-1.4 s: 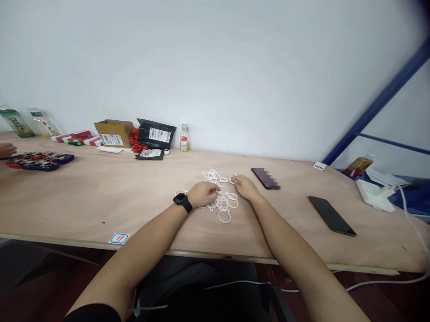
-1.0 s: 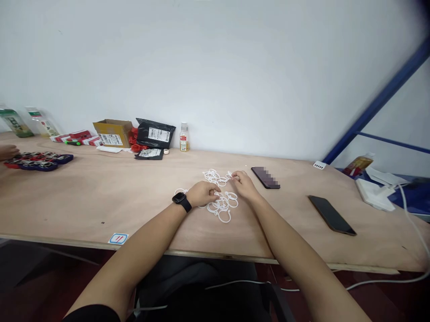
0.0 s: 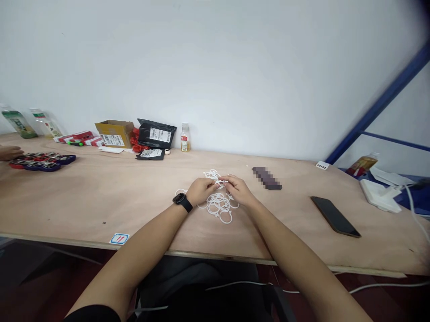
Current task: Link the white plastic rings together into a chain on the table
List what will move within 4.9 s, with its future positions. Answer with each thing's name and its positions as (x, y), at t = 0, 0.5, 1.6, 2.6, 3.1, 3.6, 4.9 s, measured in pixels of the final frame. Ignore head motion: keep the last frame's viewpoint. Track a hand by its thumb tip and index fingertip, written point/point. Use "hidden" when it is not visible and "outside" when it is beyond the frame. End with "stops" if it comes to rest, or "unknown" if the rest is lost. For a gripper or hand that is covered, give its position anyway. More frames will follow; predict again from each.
left hand: (220, 185)/(213, 193) (221, 187)/(214, 195) (224, 195)/(214, 198) (219, 186)/(217, 189) (221, 187)/(219, 191) (220, 188)/(215, 191) (218, 183)/(220, 180)
right hand: (225, 182)/(217, 179) (227, 184)/(219, 181) (235, 183)/(232, 181) (224, 187)/(220, 187) (228, 187)/(222, 187) unknown

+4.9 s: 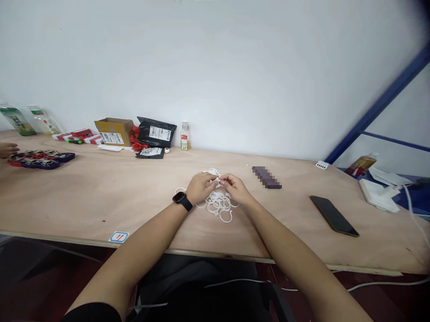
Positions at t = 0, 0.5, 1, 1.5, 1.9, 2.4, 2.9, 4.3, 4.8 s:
white plastic ring: (219, 182) (219, 184) (224, 183) (223, 182) (218, 183) (229, 183) (226, 178) (226, 180) (230, 184)
left hand: (218, 181)/(220, 178) (215, 183)/(218, 183) (209, 183)/(211, 185) (215, 184)/(215, 182) (216, 181)/(216, 183) (219, 187)/(216, 184) (209, 187)/(211, 189) (211, 178)/(212, 175) (211, 175)/(212, 172)
right hand: (221, 181)/(219, 181) (220, 183)/(217, 182) (233, 181)/(229, 179) (228, 182)/(226, 181) (220, 183)/(218, 181) (234, 179)/(229, 178) (232, 177)/(224, 174) (230, 176)/(224, 170) (235, 179)/(227, 178)

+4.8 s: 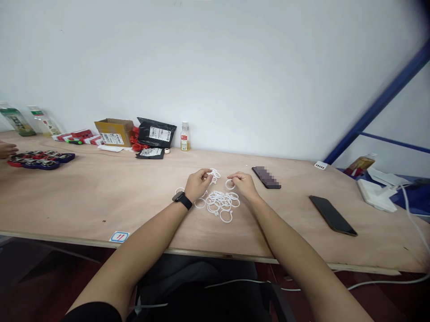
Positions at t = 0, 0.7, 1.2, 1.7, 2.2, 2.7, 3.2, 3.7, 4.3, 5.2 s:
left hand: (211, 175)/(212, 172) (210, 175)/(212, 173) (209, 176)/(212, 175) (207, 179)/(210, 181) (208, 182)/(213, 183) (216, 184)/(217, 178) (216, 179)/(216, 184) (222, 183)/(218, 190) (220, 189)/(212, 193) (211, 179)/(211, 178)
right hand: (234, 179)/(227, 179) (226, 185)/(221, 183) (223, 185)/(219, 182) (230, 186)/(228, 184) (230, 183)/(227, 183) (225, 178)/(222, 176) (220, 183)/(216, 182) (227, 184)/(222, 186) (232, 184)/(229, 182) (229, 179)/(224, 177)

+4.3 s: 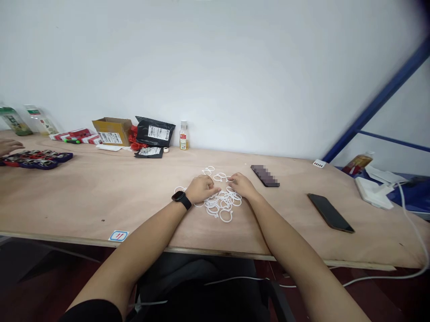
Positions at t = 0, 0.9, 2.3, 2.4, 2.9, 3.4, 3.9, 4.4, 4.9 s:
white plastic ring: (229, 179) (227, 177) (230, 179) (231, 177) (232, 178) (231, 182) (230, 184) (220, 181) (221, 182)
left hand: (219, 188)/(211, 192) (210, 178)/(210, 177) (206, 178)/(213, 181) (205, 178)/(213, 181) (212, 190)/(217, 188) (214, 187)/(216, 188) (215, 186)/(215, 185) (218, 182)/(216, 188) (218, 187)/(213, 191)
right hand: (231, 183)/(228, 180) (228, 178)/(223, 176) (230, 181)/(226, 177) (232, 179)/(228, 175) (233, 178)/(228, 176) (234, 178)/(229, 180) (234, 179)/(230, 180) (222, 184)/(215, 179) (227, 182)/(219, 178)

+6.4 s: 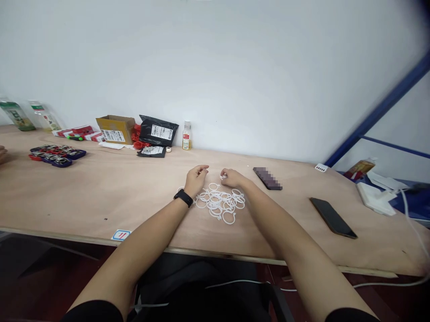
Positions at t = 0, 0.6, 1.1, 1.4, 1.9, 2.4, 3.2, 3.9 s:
white plastic ring: (223, 177) (237, 181) (238, 183) (236, 183) (235, 184) (234, 182) (226, 182) (228, 185)
white plastic ring: (213, 186) (213, 186) (213, 186) (213, 186) (213, 186) (214, 182) (220, 183) (223, 187)
left hand: (205, 170)/(209, 167) (210, 174)/(212, 172) (209, 177)/(214, 176) (209, 177)/(214, 175) (206, 176)/(213, 179) (213, 184)/(216, 181) (220, 184)/(218, 188) (225, 190)/(223, 193)
right hand: (223, 182)/(221, 176) (237, 174)/(242, 176) (235, 179)/(236, 177) (234, 181)/(235, 178) (234, 181)/(235, 179) (232, 180)/(232, 177) (225, 184)/(221, 178) (232, 186)/(226, 186)

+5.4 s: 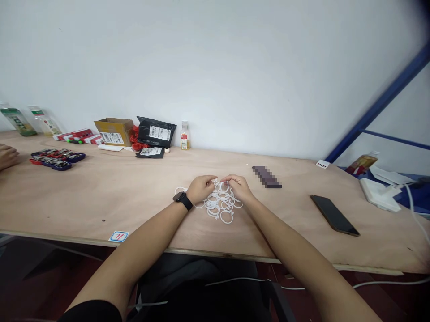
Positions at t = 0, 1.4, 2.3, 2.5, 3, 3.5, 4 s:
left hand: (212, 184)/(218, 179) (211, 181)/(217, 177) (206, 180)/(210, 184) (205, 180)/(210, 184) (210, 184)/(215, 184) (214, 188)/(215, 186) (206, 187)/(208, 186)

